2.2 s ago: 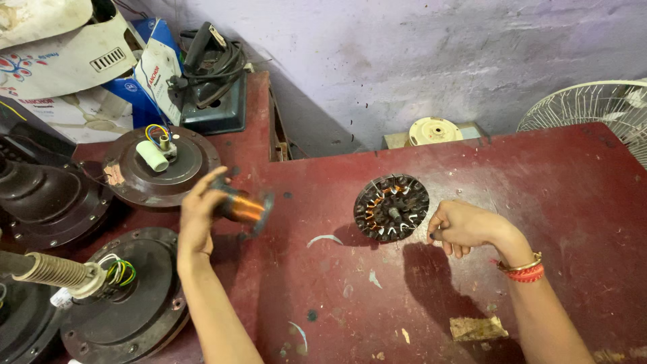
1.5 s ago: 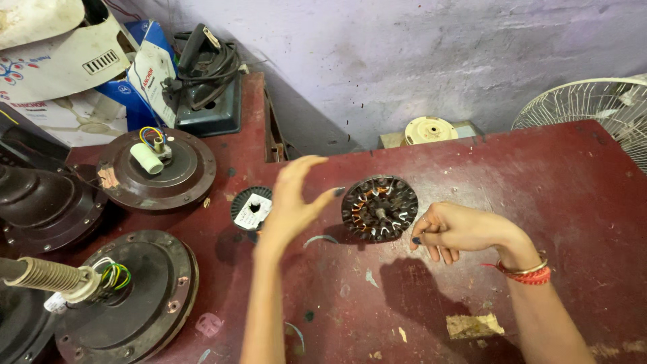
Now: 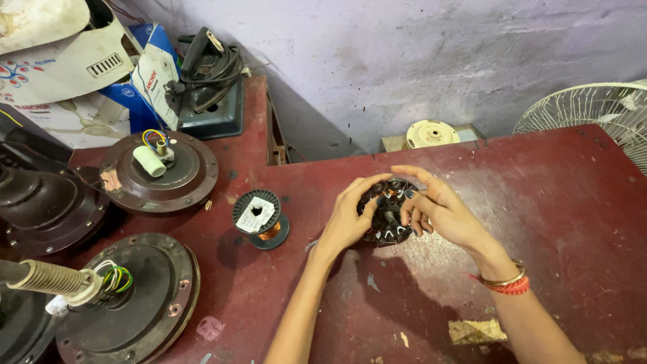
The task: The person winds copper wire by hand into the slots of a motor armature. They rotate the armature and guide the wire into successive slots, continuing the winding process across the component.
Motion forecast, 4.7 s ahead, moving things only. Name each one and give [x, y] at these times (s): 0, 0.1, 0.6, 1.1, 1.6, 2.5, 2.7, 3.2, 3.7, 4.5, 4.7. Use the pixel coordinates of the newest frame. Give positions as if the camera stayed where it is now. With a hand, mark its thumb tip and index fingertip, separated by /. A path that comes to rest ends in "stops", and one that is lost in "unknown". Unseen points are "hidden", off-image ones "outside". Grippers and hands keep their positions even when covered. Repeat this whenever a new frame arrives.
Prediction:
left hand: [376, 201]/[387, 175] [377, 201]/[387, 175] [380, 199]/[384, 174] [382, 201]/[379, 182] [379, 200]/[368, 175] [377, 204]/[376, 186] [380, 203]/[378, 187] [383, 211]/[378, 189] [377, 201]/[374, 189] [377, 200]/[375, 190] [379, 197]/[375, 177]
right hand: [416, 202]/[394, 171] [415, 204]/[393, 172] [408, 208]/[385, 185] [398, 202]/[383, 184] [398, 208]/[383, 190] [408, 211]/[387, 196] [406, 218]/[384, 206] [426, 223]/[402, 211] [427, 202]/[428, 205] [402, 200]/[394, 164] [399, 200]/[393, 162]

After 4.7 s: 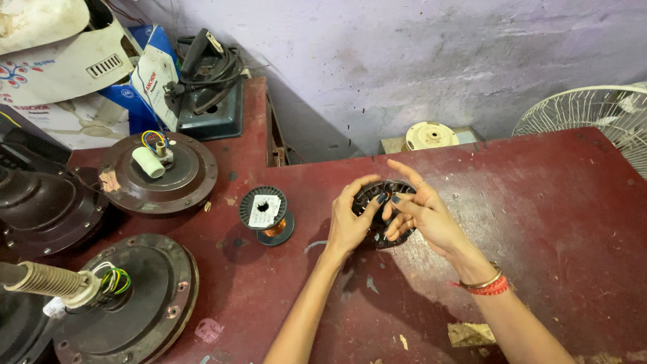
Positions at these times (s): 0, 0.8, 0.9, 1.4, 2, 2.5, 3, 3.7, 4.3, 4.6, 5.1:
right hand: [398, 202]/[392, 164] [399, 205]/[386, 173] [397, 207]/[384, 173] [391, 210]/[379, 179] [391, 209]/[376, 196] [388, 213]/[374, 197] [401, 216]/[396, 217] [386, 252]/[384, 261] [397, 276]/[395, 281] [401, 297]/[394, 304] [404, 319]/[380, 322]

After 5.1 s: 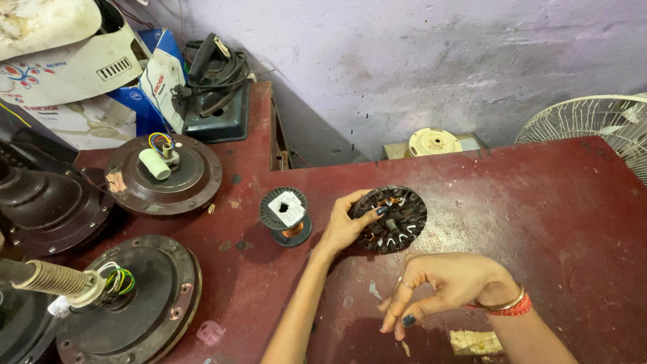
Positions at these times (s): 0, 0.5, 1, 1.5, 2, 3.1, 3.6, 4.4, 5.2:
left hand: [381, 212]/[380, 195] [381, 211]/[381, 196] [377, 213]/[375, 176] [372, 217]/[397, 196] [374, 211]/[384, 176] [381, 212]/[371, 180] [378, 210]/[374, 190] [379, 212]/[370, 189] [373, 215]/[375, 210]
right hand: [409, 327]/[384, 329] [401, 266]/[385, 276] [431, 186]/[413, 166] [425, 189]/[409, 166] [411, 200]/[393, 175] [402, 215]/[385, 197] [399, 224]/[381, 209] [416, 263]/[397, 269] [441, 240]/[424, 248]

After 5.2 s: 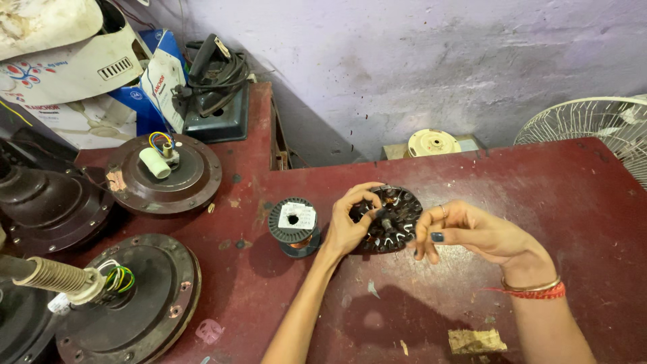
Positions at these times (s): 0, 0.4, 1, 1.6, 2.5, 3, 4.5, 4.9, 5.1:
left hand: [373, 214]/[375, 210] [373, 214]/[379, 207] [374, 213]/[377, 209] [375, 212]/[380, 206] [377, 212]/[385, 194] [377, 213]/[385, 180] [381, 212]/[375, 187] [382, 211]/[377, 195] [381, 213]/[372, 196]
right hand: [441, 239]/[424, 247] [436, 239]/[415, 245] [463, 243]/[423, 234] [496, 236]/[437, 202] [454, 191]/[432, 162] [439, 197]/[416, 168] [412, 220]/[385, 201] [420, 232]/[394, 219] [425, 234]/[397, 235]

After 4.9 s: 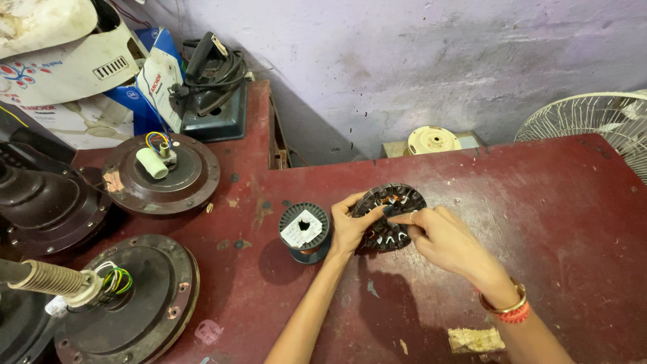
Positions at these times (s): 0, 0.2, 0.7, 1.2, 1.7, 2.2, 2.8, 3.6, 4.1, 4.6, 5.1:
copper wire spool: [304, 233] [304, 233] [304, 233] [314, 230] [270, 205] [270, 201] [262, 207] [261, 214] stops
left hand: [383, 209]/[377, 193] [381, 211]/[372, 194] [382, 212]/[370, 186] [302, 258]/[327, 207] [278, 186]/[237, 182] [289, 213]/[248, 170] [271, 221]/[237, 196] [276, 220]/[260, 205] [277, 219]/[244, 199] [276, 224]/[247, 204] [281, 225]/[249, 205]
right hand: [420, 231]/[394, 217] [425, 232]/[397, 233] [448, 253]/[406, 254] [443, 249]/[410, 252] [438, 254]/[407, 259] [450, 255]/[409, 256] [444, 250]/[413, 253] [438, 251]/[413, 256] [437, 250]/[412, 257] [435, 250]/[409, 259] [432, 248]/[410, 255]

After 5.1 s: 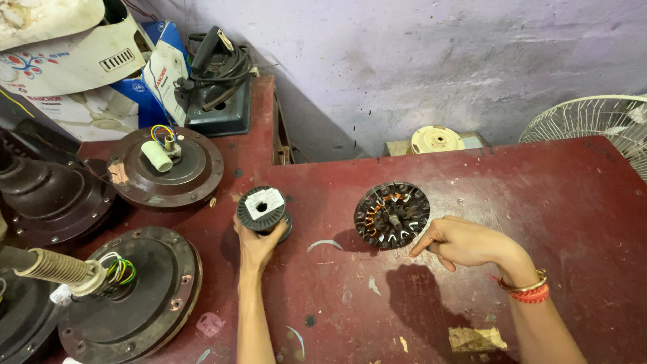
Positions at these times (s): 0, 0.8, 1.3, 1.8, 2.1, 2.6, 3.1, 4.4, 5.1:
left hand: [284, 222]/[253, 201] [286, 214]/[249, 204] [279, 214]/[272, 207] [281, 220]/[268, 208] [287, 220]/[251, 189] [275, 217]/[258, 202] [283, 218]/[274, 206] [249, 245]/[196, 205] [369, 222]/[382, 181]

